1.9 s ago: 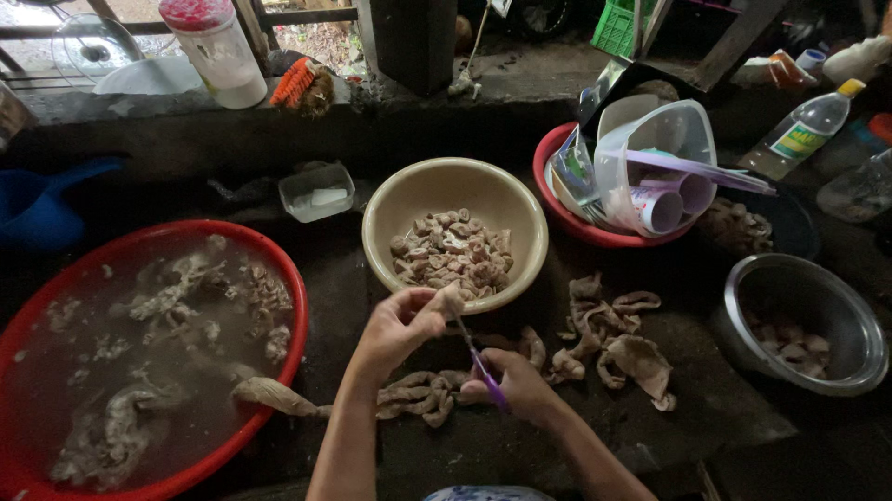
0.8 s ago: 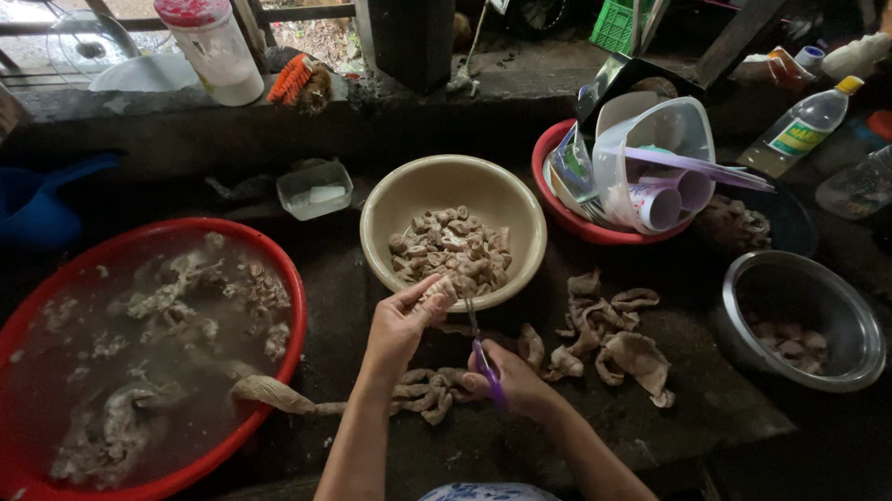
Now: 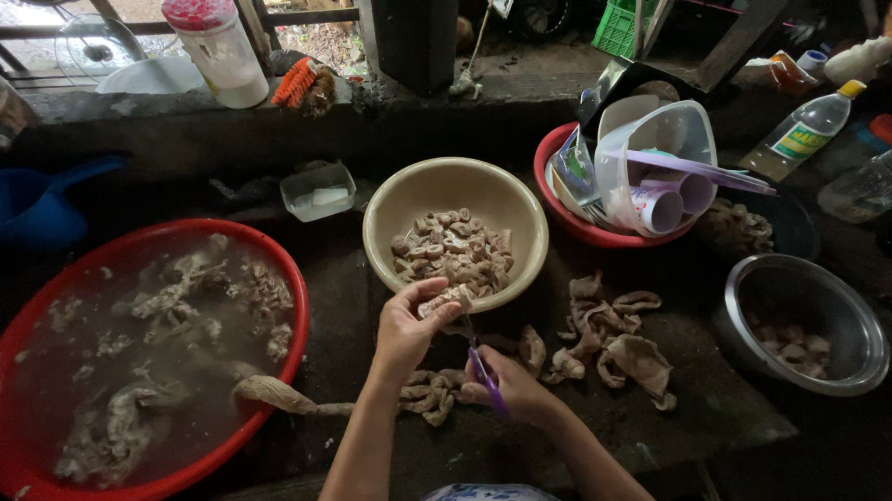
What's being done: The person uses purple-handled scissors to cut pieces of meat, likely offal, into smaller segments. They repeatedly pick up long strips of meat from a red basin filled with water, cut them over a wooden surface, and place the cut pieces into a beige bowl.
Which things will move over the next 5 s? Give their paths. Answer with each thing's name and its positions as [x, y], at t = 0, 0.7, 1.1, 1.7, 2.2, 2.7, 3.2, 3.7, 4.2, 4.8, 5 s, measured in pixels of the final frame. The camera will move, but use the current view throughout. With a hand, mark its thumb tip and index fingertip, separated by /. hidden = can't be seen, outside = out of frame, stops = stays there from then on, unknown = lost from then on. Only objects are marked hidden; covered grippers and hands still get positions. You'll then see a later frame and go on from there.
purple-handled scissors: [478, 360] [477, 369] [479, 359] [500, 363] [651, 412] [583, 452] [589, 453] [613, 454] [531, 388] [490, 365] [492, 363]
long strip of intestine: [424, 394] [424, 394] [424, 394] [424, 394] [408, 404] [437, 380] [494, 379] [490, 388] [497, 390] [454, 396] [453, 397]
left hand: [457, 306]/[449, 284] [453, 307]/[449, 288] [443, 301]/[442, 279] [455, 288]/[426, 258] [245, 395]/[238, 418] [358, 314]/[360, 306] [587, 375]/[578, 380] [586, 384]/[584, 358] [506, 328]/[511, 320] [465, 314]/[466, 302] [464, 314]/[463, 304]
right hand: [461, 391]/[473, 377] [457, 395]/[473, 385] [460, 392]/[477, 384] [478, 383]/[491, 381] [634, 417]/[612, 434] [553, 459]/[550, 454] [564, 476]/[564, 447] [592, 465]/[595, 474] [509, 417]/[523, 403] [473, 401]/[487, 383] [473, 399]/[492, 384]

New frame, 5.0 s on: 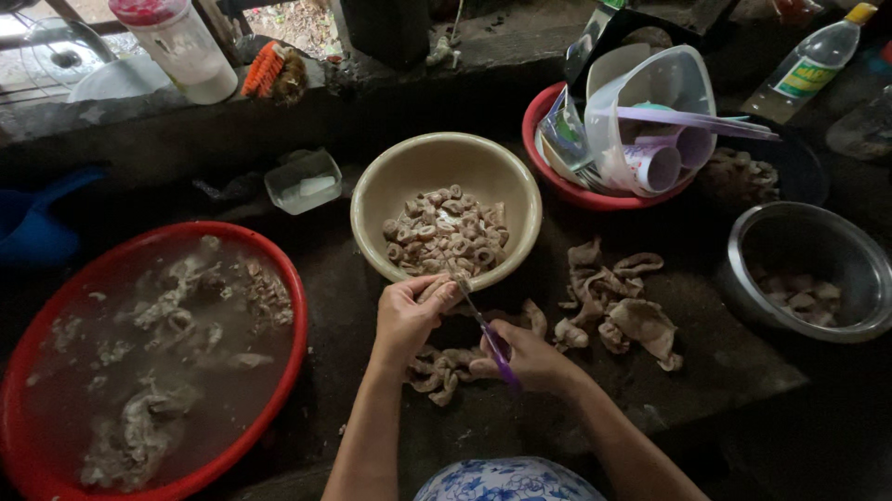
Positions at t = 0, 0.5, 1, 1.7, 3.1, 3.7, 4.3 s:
long strip of intestine: [439, 366] [434, 367] [433, 365] [431, 364] [439, 348] stops
right hand: [471, 367]/[490, 352] [467, 368]/[485, 353] [470, 365]/[485, 355] [480, 365]/[498, 361] [483, 363]/[506, 351] [478, 358]/[492, 339] [479, 349]/[495, 343]

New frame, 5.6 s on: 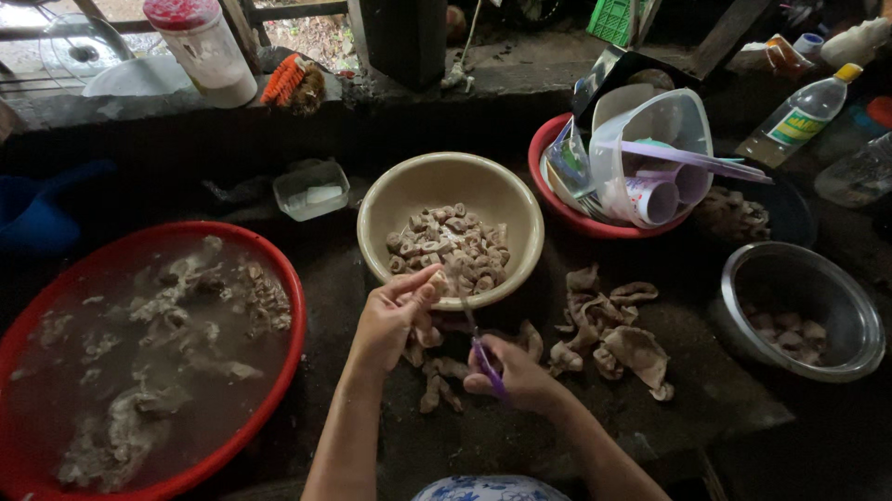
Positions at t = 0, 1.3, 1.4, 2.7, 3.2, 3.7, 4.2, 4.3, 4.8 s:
left hand: [430, 286]/[437, 268] [450, 301]/[454, 297] [447, 301]/[452, 294] [437, 296]/[440, 290] [442, 309]/[440, 295] [449, 322]/[445, 305] [448, 308]/[446, 299] [444, 309]/[444, 294] [443, 303]/[437, 291]
right hand: [462, 385]/[477, 367] [487, 370]/[478, 368] [486, 368]/[484, 371] [464, 385]/[466, 379] [458, 386]/[473, 386] [466, 386]/[483, 382] [454, 386]/[466, 376] [456, 388]/[476, 380] [453, 388]/[462, 378]

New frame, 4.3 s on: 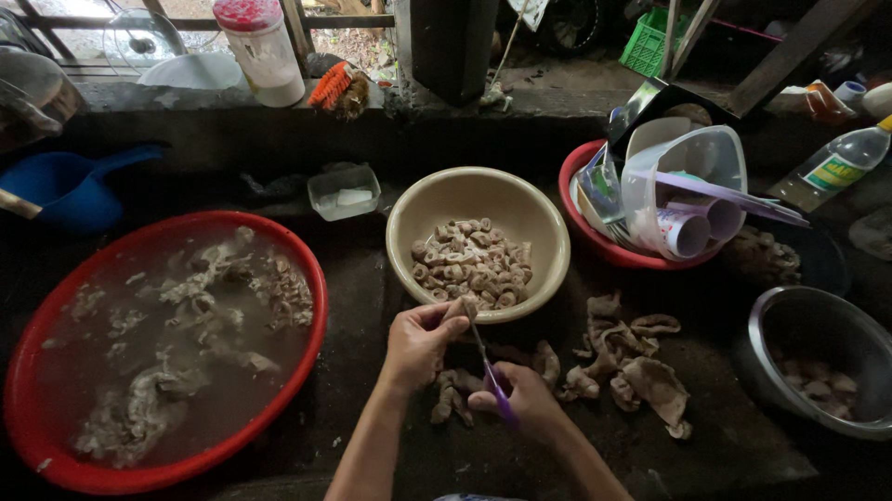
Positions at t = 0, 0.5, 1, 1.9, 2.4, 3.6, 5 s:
purple-handled scissors: [489, 372] [480, 368] [509, 350] [480, 373] [510, 354] [473, 377] [496, 363]
left hand: [466, 320]/[466, 305] [465, 313]/[459, 301] [454, 309]/[461, 312] [457, 307]/[456, 297] [453, 316]/[459, 311] [449, 299]/[457, 302] [453, 305]/[457, 306]
right hand: [469, 400]/[489, 395] [467, 400]/[476, 391] [490, 373]/[505, 379] [471, 401]/[471, 403] [495, 365]/[502, 377] [471, 397]/[465, 403] [484, 388]/[486, 392]

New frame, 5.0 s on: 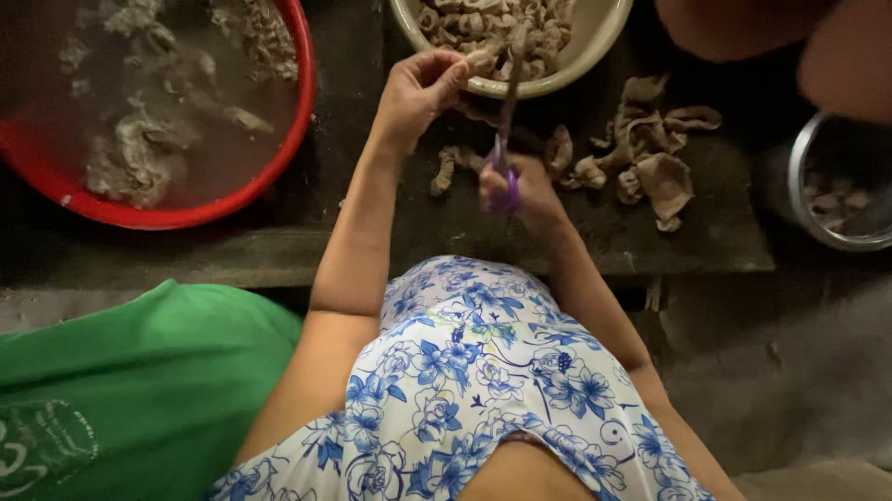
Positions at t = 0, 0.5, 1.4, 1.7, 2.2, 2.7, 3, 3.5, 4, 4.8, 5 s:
purple-handled scissors: [502, 150] [512, 131] [557, 131] [692, 168] [557, 234] [524, 189] [531, 165] [536, 141] [508, 160] [518, 157] [520, 159]
long strip of intestine: [454, 156] [453, 148] [465, 143] [528, 151] [506, 146] [513, 97] [510, 93] [492, 58] [482, 77] [491, 84] [492, 86]
left hand: [463, 69]/[469, 72] [458, 78]/[465, 81] [460, 56]/[474, 51] [513, 157]/[529, 119] [511, 152]/[512, 141] [496, 97]/[501, 82] [500, 102]/[504, 77] [498, 69]/[502, 49] [485, 92]/[481, 74] [484, 97]/[489, 90] [488, 87]/[491, 82]
right hand: [482, 176]/[485, 181] [494, 150]/[497, 160] [534, 148]/[533, 153] [678, 180]/[639, 178] [527, 228]/[527, 231] [505, 215]/[506, 206] [511, 190]/[517, 185] [511, 171]/[521, 169] [486, 185]/[499, 180] [497, 187]/[512, 173] [490, 181]/[506, 170]

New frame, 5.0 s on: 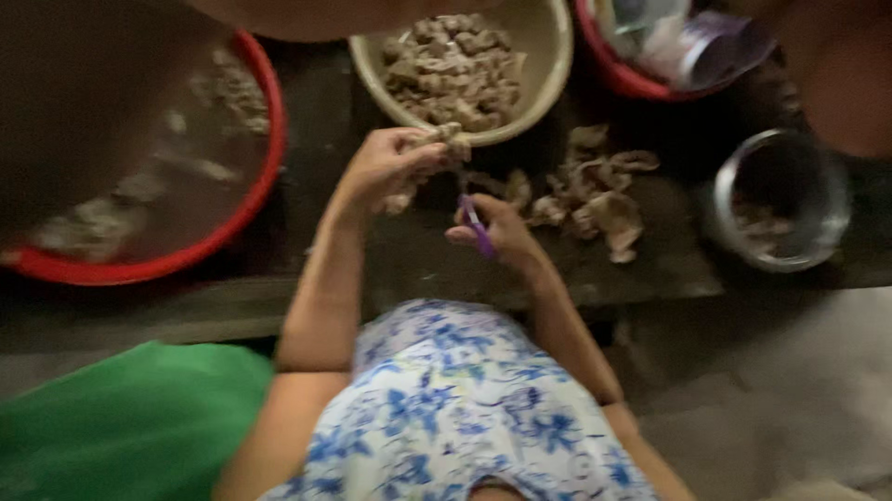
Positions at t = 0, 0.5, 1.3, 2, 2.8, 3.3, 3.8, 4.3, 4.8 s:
purple-handled scissors: [471, 212] [460, 223] [454, 218] [459, 214] [462, 211] [463, 211] [469, 208] [493, 183] [497, 197]
long strip of intestine: [439, 147] [445, 142] [441, 141] [444, 151] [452, 140] [432, 138] [447, 142] [458, 131] [472, 133]
left hand: [436, 149]/[439, 144] [428, 143]/[439, 139] [432, 138]/[436, 139] [446, 151]/[437, 142] [450, 148]/[445, 142] [427, 135]/[433, 139] [436, 135]/[445, 142] [449, 129]/[460, 118] [474, 131]/[478, 132]
right hand: [445, 234]/[459, 223] [441, 241]/[446, 225] [435, 245]/[446, 232] [438, 238]/[452, 230] [444, 239]/[454, 225] [448, 244]/[460, 236] [453, 232]/[453, 226] [469, 214]/[483, 219] [481, 223]/[486, 224]

